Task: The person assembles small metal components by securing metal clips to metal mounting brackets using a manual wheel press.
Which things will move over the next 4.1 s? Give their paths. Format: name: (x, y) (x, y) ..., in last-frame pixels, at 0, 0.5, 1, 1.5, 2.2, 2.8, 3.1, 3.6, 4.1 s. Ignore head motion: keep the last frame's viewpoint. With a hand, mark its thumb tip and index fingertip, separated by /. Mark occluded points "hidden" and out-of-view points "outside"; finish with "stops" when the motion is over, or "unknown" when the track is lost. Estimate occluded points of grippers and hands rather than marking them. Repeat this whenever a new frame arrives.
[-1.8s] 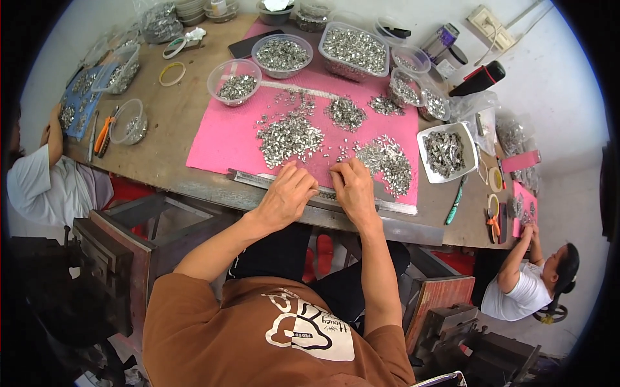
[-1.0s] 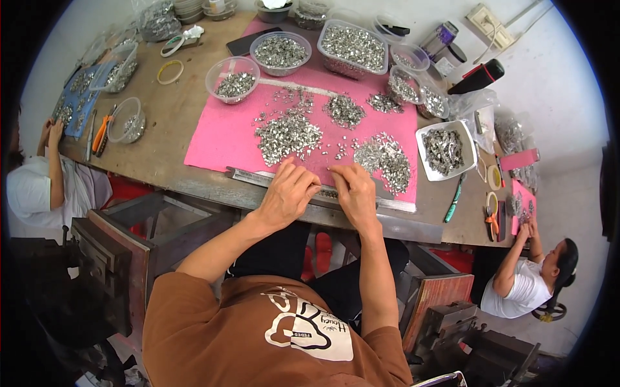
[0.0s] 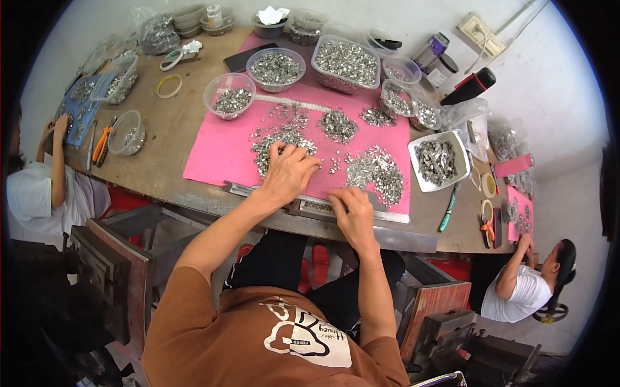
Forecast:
left hand: (315, 168)/(315, 164) (316, 174)/(313, 169) (326, 211)/(326, 200) (321, 209)/(324, 203) (321, 209)/(325, 203) (321, 204)/(322, 198) (328, 205)/(327, 194) (331, 210)/(331, 182) (314, 179)/(315, 174)
right hand: (331, 199)/(332, 195) (336, 171)/(339, 170) (334, 171)/(336, 168) (337, 173)/(341, 170) (338, 173)/(341, 171) (334, 208)/(336, 204) (345, 189)/(345, 177) (340, 202)/(337, 186) (337, 179)/(337, 173)

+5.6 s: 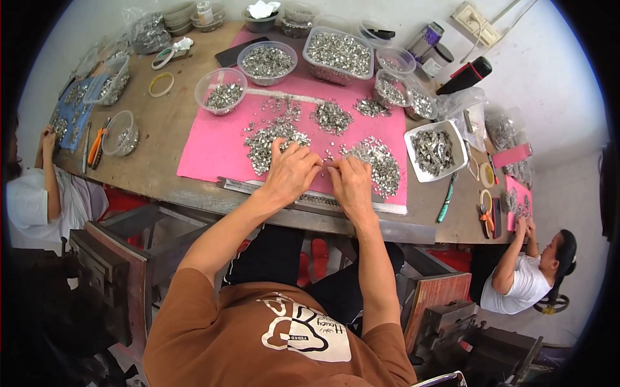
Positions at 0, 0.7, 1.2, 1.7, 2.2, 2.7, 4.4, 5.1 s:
left hand: (317, 167)/(316, 163) (322, 202)/(323, 196) (320, 181)/(318, 175) (315, 159)/(314, 155) (320, 163)/(319, 158) (320, 166)/(319, 163) (325, 199)/(330, 194) (321, 199)/(329, 193)
right hand: (331, 168)/(334, 166) (335, 206)/(339, 200) (339, 169)/(341, 164) (331, 160)/(336, 158) (335, 178)/(335, 173) (338, 178)/(340, 176) (336, 225)/(339, 213) (333, 224)/(334, 213)

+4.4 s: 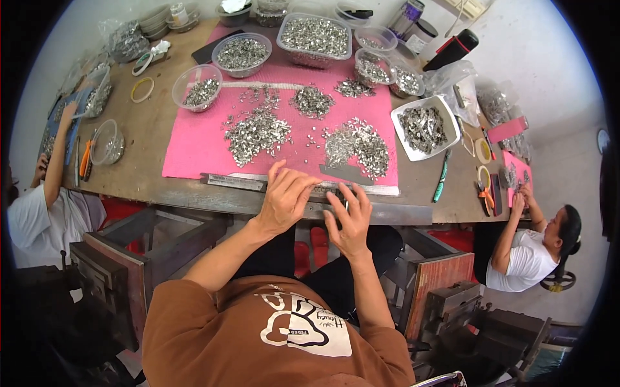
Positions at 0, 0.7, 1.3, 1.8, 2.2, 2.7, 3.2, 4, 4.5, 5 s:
dark slotted metal jig: (314, 193) (314, 193) (314, 193) (314, 193) (314, 193) (314, 193) (314, 193) (314, 193) (302, 192) (303, 192)
left hand: (312, 186)/(316, 180) (308, 186)/(315, 180) (303, 196)/(308, 189) (313, 202)/(315, 196) (309, 201)/(309, 197) (316, 205)/(315, 199) (299, 189)/(292, 184) (313, 189)/(305, 175) (268, 188)/(267, 180) (219, 188)/(215, 168)
right hand: (327, 212)/(329, 199) (324, 212)/(324, 199) (324, 212)/(324, 201) (331, 208)/(332, 203) (334, 207)/(334, 203) (335, 206)/(335, 202) (315, 163)/(316, 157) (335, 190)/(337, 187) stops

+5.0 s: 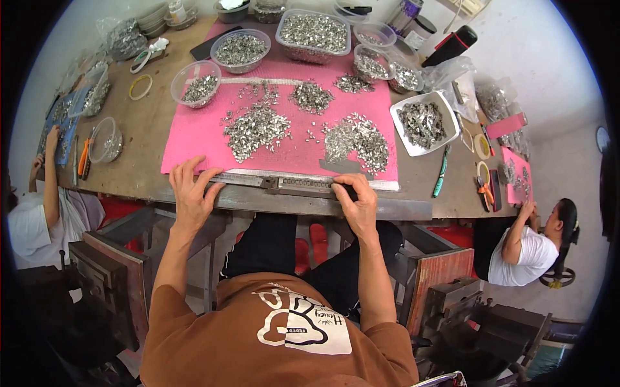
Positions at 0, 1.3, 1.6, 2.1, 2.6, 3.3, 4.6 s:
dark slotted metal jig: (303, 187) (311, 202) (315, 198) (303, 195) (303, 195) (302, 192) (319, 197)
long shiny metal strip: (238, 179) (309, 195) (315, 192) (300, 190) (300, 190) (301, 188) (323, 193)
left hand: (219, 183)/(215, 164) (316, 206)/(321, 197) (317, 197)/(321, 187) (311, 116)/(311, 112) (312, 113)/(310, 108) (309, 144)/(311, 141) (317, 196)/(320, 189)
right hand: (336, 187)/(338, 180) (338, 221)/(340, 215) (367, 157)/(366, 154) (328, 117)/(331, 115) (321, 173)/(325, 172) (335, 190)/(335, 187) (335, 193)/(336, 191)

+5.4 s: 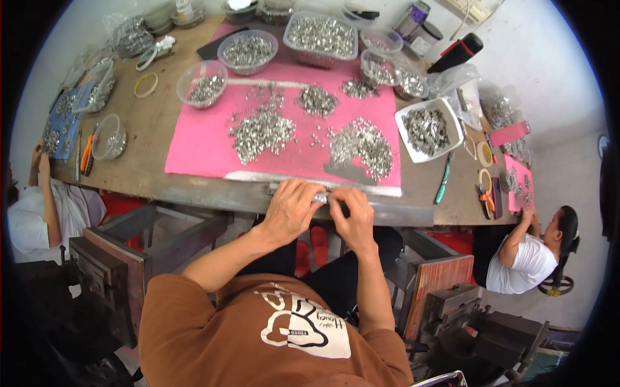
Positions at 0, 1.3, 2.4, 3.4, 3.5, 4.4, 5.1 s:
dark slotted metal jig: (318, 200) (312, 202) (312, 202) (323, 204) (323, 204) (318, 204) (304, 199)
long shiny metal strip: (319, 197) (310, 196) (310, 196) (329, 199) (329, 200) (319, 200) (303, 194)
left hand: (318, 204)/(321, 190) (305, 163)/(302, 160) (307, 187)/(309, 185) (317, 196)/(316, 194) (317, 196)/(317, 194) (316, 203)/(320, 192) (297, 149)/(294, 146)
right hand: (332, 203)/(334, 198) (349, 140)/(350, 137) (347, 182)/(349, 180) (342, 197)/(344, 194) (341, 199)/(343, 195) (332, 205)/(333, 198) (330, 173)/(330, 168)

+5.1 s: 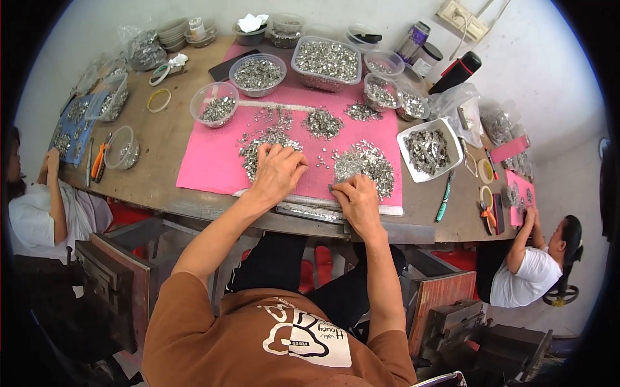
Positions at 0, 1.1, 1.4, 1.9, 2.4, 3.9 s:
dark slotted metal jig: (310, 216) (314, 217) (315, 217) (281, 207) (327, 217) (322, 219)
long shiny metal strip: (309, 211) (314, 213) (316, 214) (324, 214) stops
left hand: (304, 167)/(302, 164) (325, 184)/(332, 179) (328, 188)/(336, 183) (321, 216)/(328, 208) (323, 215)/(333, 205) (315, 227)/(334, 221)
right hand: (336, 191)/(336, 186) (335, 216)/(338, 215) (336, 217)/(336, 214) (333, 221)/(333, 214) (343, 215)/(346, 213) (354, 214)/(356, 211)

